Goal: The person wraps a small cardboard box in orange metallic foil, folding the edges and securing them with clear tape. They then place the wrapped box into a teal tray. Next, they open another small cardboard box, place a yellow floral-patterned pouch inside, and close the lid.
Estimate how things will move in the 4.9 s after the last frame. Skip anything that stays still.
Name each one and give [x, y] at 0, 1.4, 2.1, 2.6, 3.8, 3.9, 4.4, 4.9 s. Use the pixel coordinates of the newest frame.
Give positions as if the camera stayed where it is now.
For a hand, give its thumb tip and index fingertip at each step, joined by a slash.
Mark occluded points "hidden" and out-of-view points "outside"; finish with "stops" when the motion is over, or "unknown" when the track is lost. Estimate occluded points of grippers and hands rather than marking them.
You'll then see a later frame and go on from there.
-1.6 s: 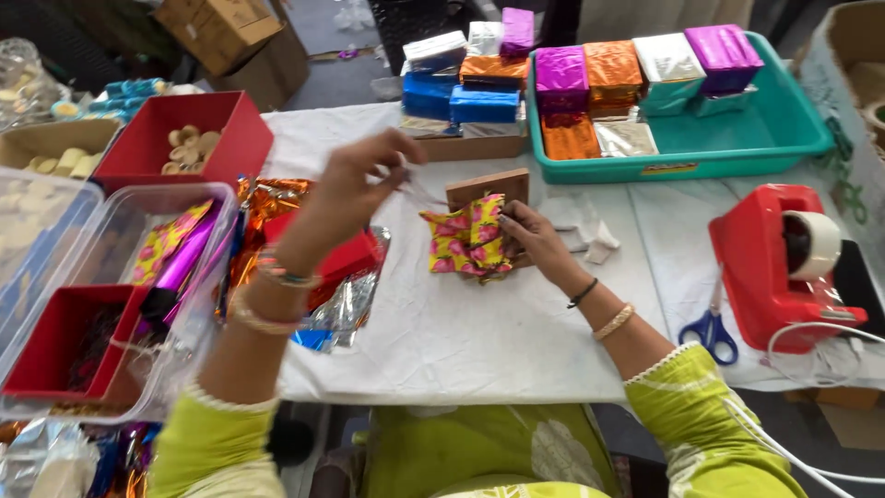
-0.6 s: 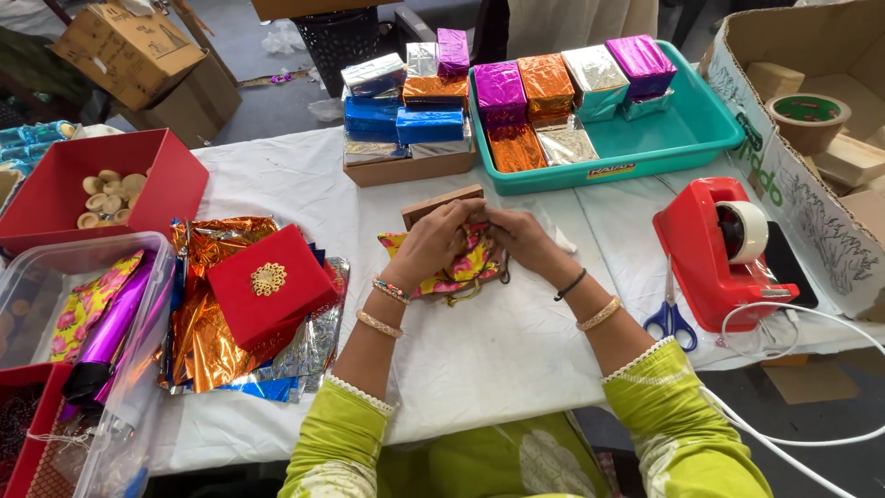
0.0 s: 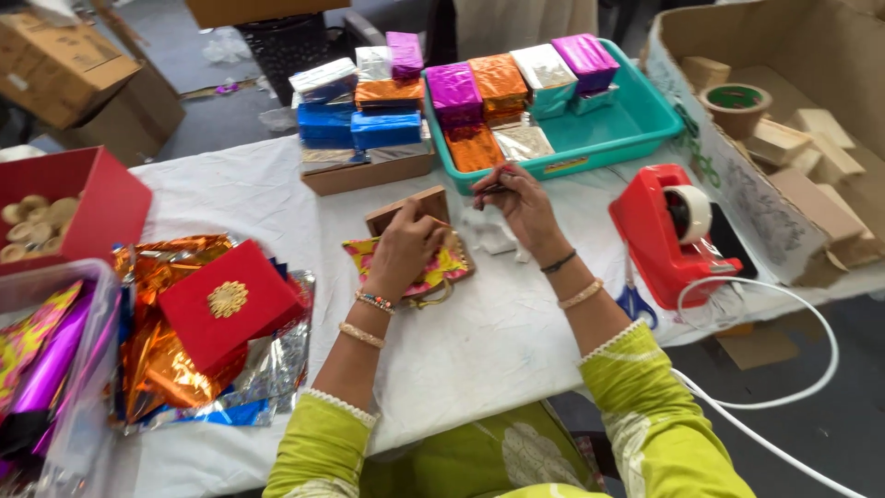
yellow floral drawstring pouch: [434, 266] [423, 269] [405, 254] [422, 241] [418, 229] [417, 230] [422, 234] [422, 241]
dark cord necklace: [487, 192] [441, 220] hidden hidden hidden hidden hidden hidden
left hand: [439, 231]/[431, 228] [432, 234]/[434, 211] [413, 204]/[415, 180] [384, 207]/[388, 199] [386, 227]/[383, 221] [379, 228]/[373, 225] [397, 225]/[406, 231] [394, 246]/[394, 228]
right hand: [509, 173]/[494, 175] [447, 223]/[443, 211] [421, 249]/[420, 213] [423, 204]/[415, 184] [456, 213]/[446, 193] [451, 223]/[444, 198] [446, 198]/[440, 203] [449, 242]/[439, 228]

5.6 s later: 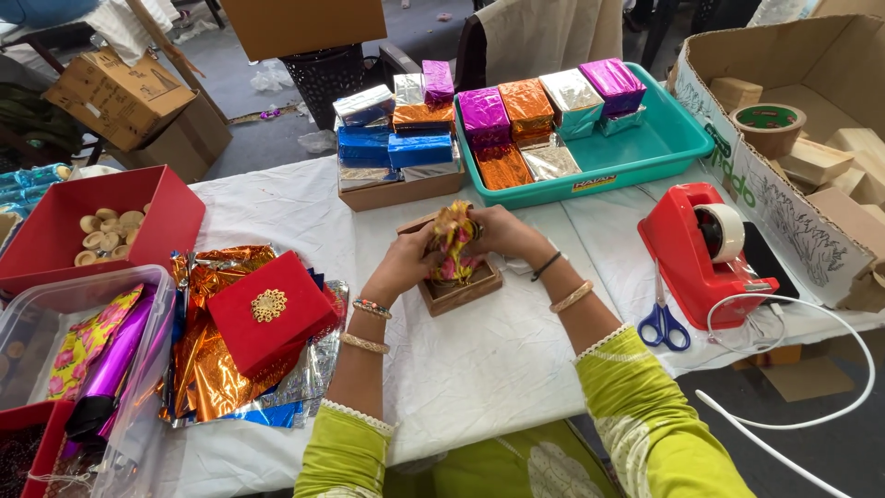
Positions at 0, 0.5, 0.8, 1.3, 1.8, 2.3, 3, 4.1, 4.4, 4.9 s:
yellow floral drawstring pouch: [454, 243] [448, 250] [446, 251] [451, 257] [449, 260] [457, 260] [455, 269] stops
small brown box with hinged lid: [455, 274] [455, 274] [455, 274] [455, 274] [455, 274] [455, 274] [455, 274] [448, 254] stops
left hand: [440, 256]/[445, 219] [420, 270]/[413, 242] [424, 269]/[428, 249] [445, 285]/[450, 255] [449, 290]/[449, 240] [444, 264]/[441, 248] [433, 273]/[438, 258] [454, 307]/[456, 273] stops
right hand: [468, 252]/[464, 228] [468, 245]/[459, 223] [463, 263]/[444, 240] [457, 266]/[446, 243] [461, 273]/[454, 254] [464, 279]/[457, 249] [462, 273]/[462, 253] [476, 265]/[477, 246] [477, 266]/[472, 257] [461, 223]/[472, 190]

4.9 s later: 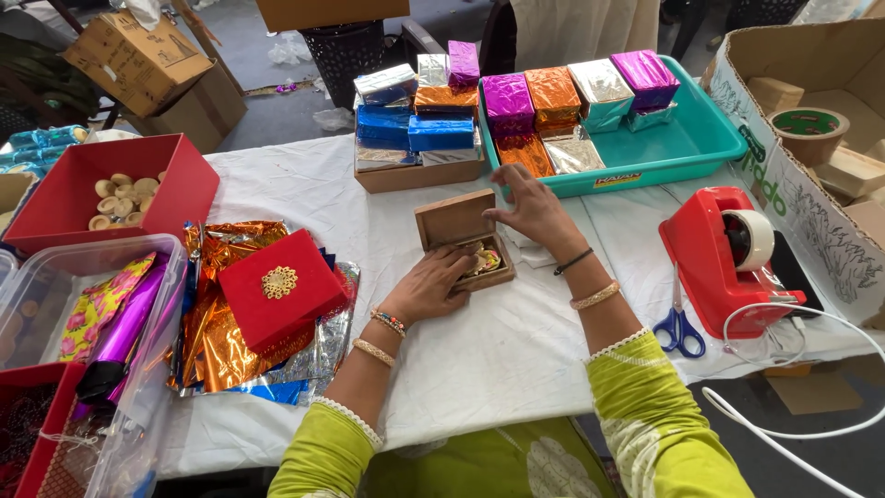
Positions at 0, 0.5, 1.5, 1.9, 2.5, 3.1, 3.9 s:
yellow floral drawstring pouch: [483, 260] [472, 279] [472, 279] hidden hidden hidden hidden
small brown box with hinged lid: [466, 248] [467, 258] [468, 266] stops
left hand: [465, 296]/[474, 261] [459, 297]/[465, 265] [458, 303]/[444, 252] [460, 299]/[459, 263] [461, 297]/[461, 264] [457, 291]/[455, 258] [457, 301]/[462, 266]
right hand: [481, 216]/[494, 183] [484, 253]/[491, 228] [488, 271]/[493, 246] [492, 298]/[495, 264] [494, 289]/[500, 267] [494, 284]/[481, 243] [488, 291]/[468, 251]

